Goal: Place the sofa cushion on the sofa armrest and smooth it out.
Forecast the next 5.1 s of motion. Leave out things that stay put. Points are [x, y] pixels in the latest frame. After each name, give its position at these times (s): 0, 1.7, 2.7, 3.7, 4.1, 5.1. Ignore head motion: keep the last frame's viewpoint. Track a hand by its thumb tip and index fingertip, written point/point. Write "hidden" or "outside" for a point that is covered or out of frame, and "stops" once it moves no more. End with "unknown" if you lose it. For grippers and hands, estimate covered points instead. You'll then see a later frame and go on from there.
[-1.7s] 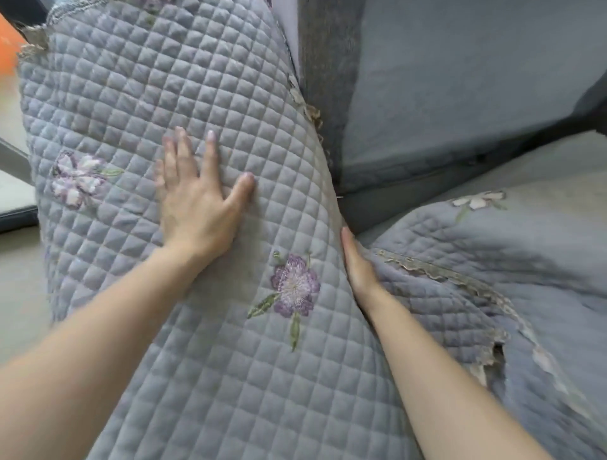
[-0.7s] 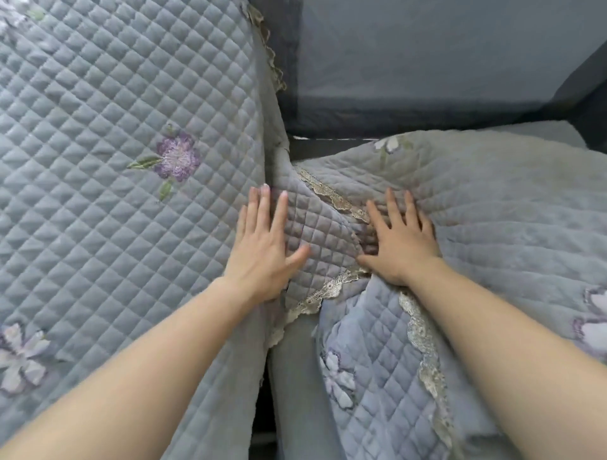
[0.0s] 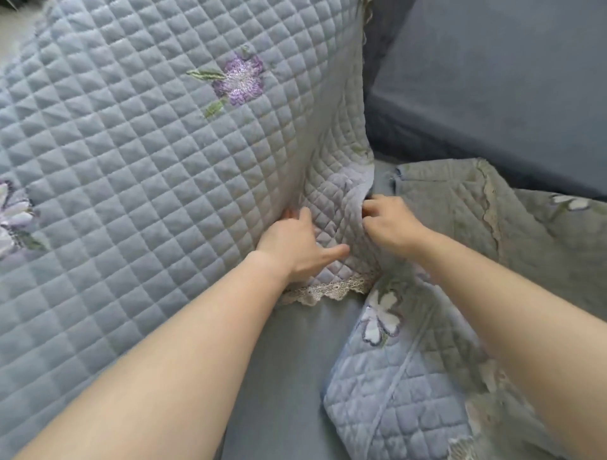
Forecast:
small gray quilted floral cover: [180, 142] [164, 156] [163, 172] [155, 170] [158, 164] [168, 161]
left hand: [347, 243]/[305, 217] [309, 203]/[293, 200] [300, 284]/[280, 291] [184, 220]/[184, 183] [179, 212]/[167, 172] [179, 214]/[164, 170]
right hand: [370, 217]/[358, 228] [320, 165]/[320, 155] [277, 239]/[264, 227] [262, 247]/[249, 248] [268, 225]/[251, 230] [272, 220]/[252, 228]

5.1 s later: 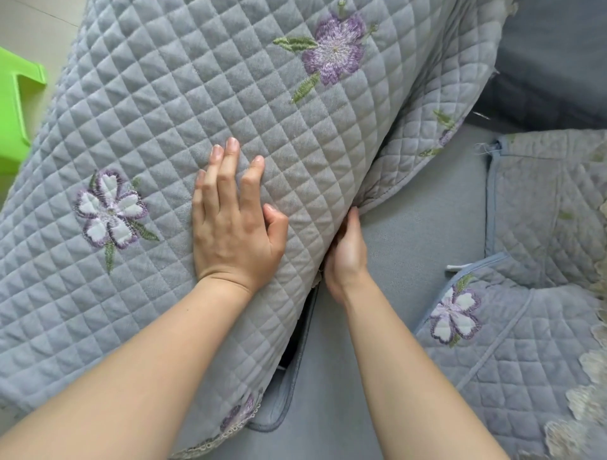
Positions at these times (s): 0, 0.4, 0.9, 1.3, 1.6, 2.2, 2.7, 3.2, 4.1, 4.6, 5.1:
small gray quilted floral cover: [247, 142] [239, 145] [250, 150] [249, 142] [246, 140] [249, 140] [250, 138] [255, 138] stops
left hand: [263, 205]/[248, 157] [263, 206]/[249, 158] [274, 111]/[258, 96] [290, 109]/[260, 81] [290, 109]/[261, 82] [291, 115]/[260, 85] [292, 115]/[261, 87] [293, 114]/[262, 88] [291, 116]/[262, 91] [291, 118]/[264, 86] [293, 120]/[265, 89]
right hand: [346, 204]/[322, 207] [345, 213]/[310, 209] [368, 191]/[354, 184] [367, 158]/[338, 159] [369, 144]/[336, 154] [382, 118]/[346, 121] [401, 97]/[367, 93] [404, 107]/[382, 119] [414, 52]/[357, 71] [417, 41]/[377, 50] [413, 58]/[379, 53]

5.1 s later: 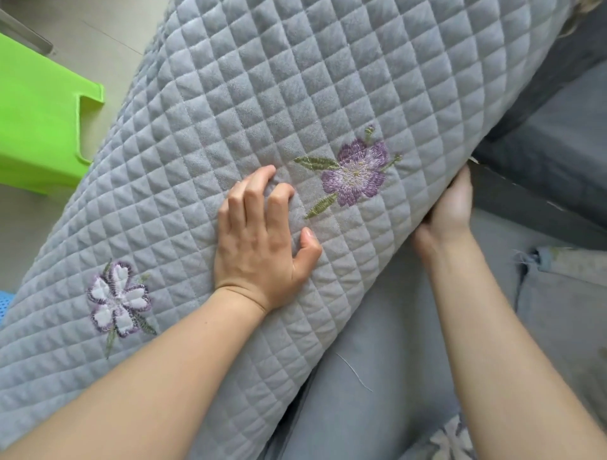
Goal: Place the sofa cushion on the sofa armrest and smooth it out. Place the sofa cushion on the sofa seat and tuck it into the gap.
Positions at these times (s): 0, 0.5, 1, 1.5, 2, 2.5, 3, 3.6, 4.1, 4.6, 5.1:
small gray quilted floral cover: [270, 223] [268, 221] [263, 221] [263, 255] [243, 246] stops
large quilted lace-trimmed cover with white tie: [569, 318] [569, 318] [569, 318] [569, 318] outside hidden hidden hidden hidden hidden hidden
left hand: [305, 226]/[281, 190] [303, 225]/[281, 190] [303, 224]/[276, 187] [307, 237]/[281, 186] outside unknown
right hand: [448, 156]/[413, 142] [421, 198]/[383, 184] [418, 191]/[379, 180] [368, 391]/[373, 360] outside unknown

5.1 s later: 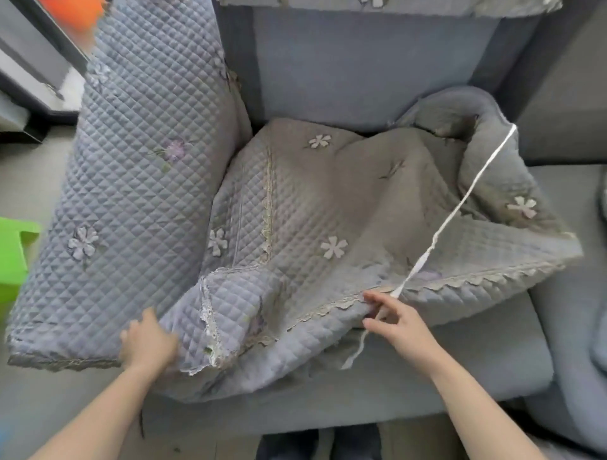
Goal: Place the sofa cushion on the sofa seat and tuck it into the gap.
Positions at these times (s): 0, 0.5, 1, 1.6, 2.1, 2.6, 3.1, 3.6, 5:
large quilted lace-trimmed cover with white tie: [351, 242] [377, 247] [362, 216] [415, 228] [427, 255] [414, 259] [423, 258] [438, 265] [437, 303]
left hand: [168, 334]/[151, 313] [428, 358]/[445, 347] [408, 274]/[405, 259] [504, 300]/[444, 307] [505, 403]/[456, 391] [506, 422]/[479, 408] [561, 347]/[549, 339] [569, 354]/[553, 344] [562, 424]/[560, 414]
right hand: [364, 324]/[359, 303] [489, 357]/[478, 349] [484, 290]/[477, 290] [579, 252]/[574, 240] [574, 333]/[543, 328] [551, 378]/[552, 386] [547, 379]/[536, 381] [553, 380]/[542, 380] [514, 434]/[503, 421]

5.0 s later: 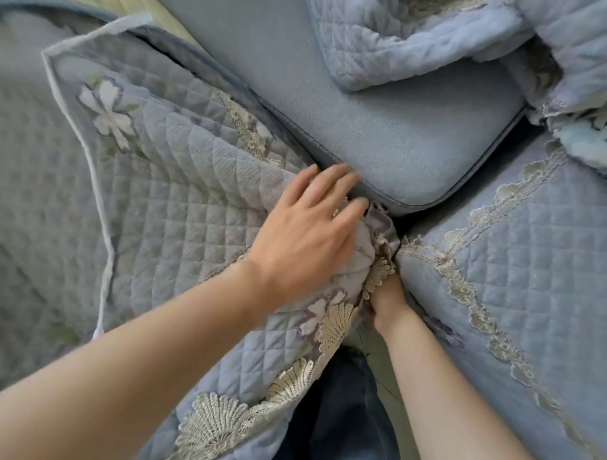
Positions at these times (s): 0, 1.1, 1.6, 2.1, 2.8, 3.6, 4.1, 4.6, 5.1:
large quilted lace-trimmed cover with white tie: [114, 218] [121, 250] [123, 257] [139, 266] [80, 311] [114, 274] [120, 276] [126, 278] [69, 309]
left hand: [352, 226]/[353, 208] [319, 380]/[330, 362] [298, 395]/[298, 365] [315, 388]/[305, 359] [305, 386]/[322, 375] [306, 389]/[293, 359] unknown
right hand: [370, 256]/[359, 249] [367, 279]/[358, 272] [369, 290]/[357, 286] [364, 296]/[359, 293] [399, 313]/[392, 307] [369, 261]/[350, 258] unknown

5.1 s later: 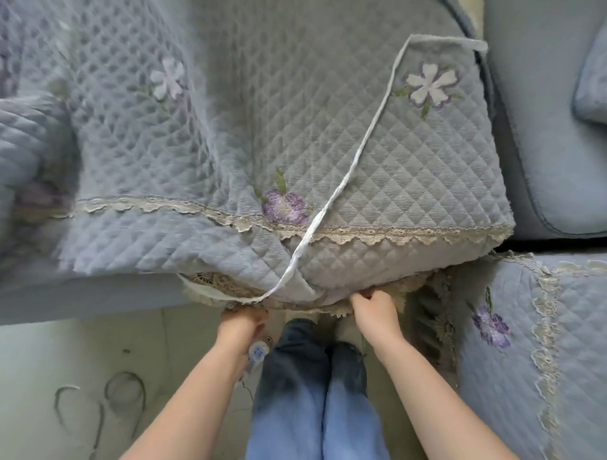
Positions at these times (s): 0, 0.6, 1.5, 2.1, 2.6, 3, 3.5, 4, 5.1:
large quilted lace-trimmed cover with white tie: [266, 123] [239, 114] [171, 110] [160, 99] [145, 107] [113, 105] [69, 104] outside [1, 129]
left hand: [272, 309]/[265, 304] [212, 325]/[212, 325] [111, 338]/[116, 319] [48, 243]/[81, 240] [40, 248]/[63, 245] [25, 256]/[41, 244] [1, 283]/[24, 277] outside outside
right hand: [354, 294]/[354, 300] [300, 284]/[289, 278] [115, 262]/[117, 255] [266, 343]/[257, 314] [261, 274]/[285, 279] [98, 374]/[104, 395] [54, 331]/[93, 288] [65, 362]/[53, 361] outside

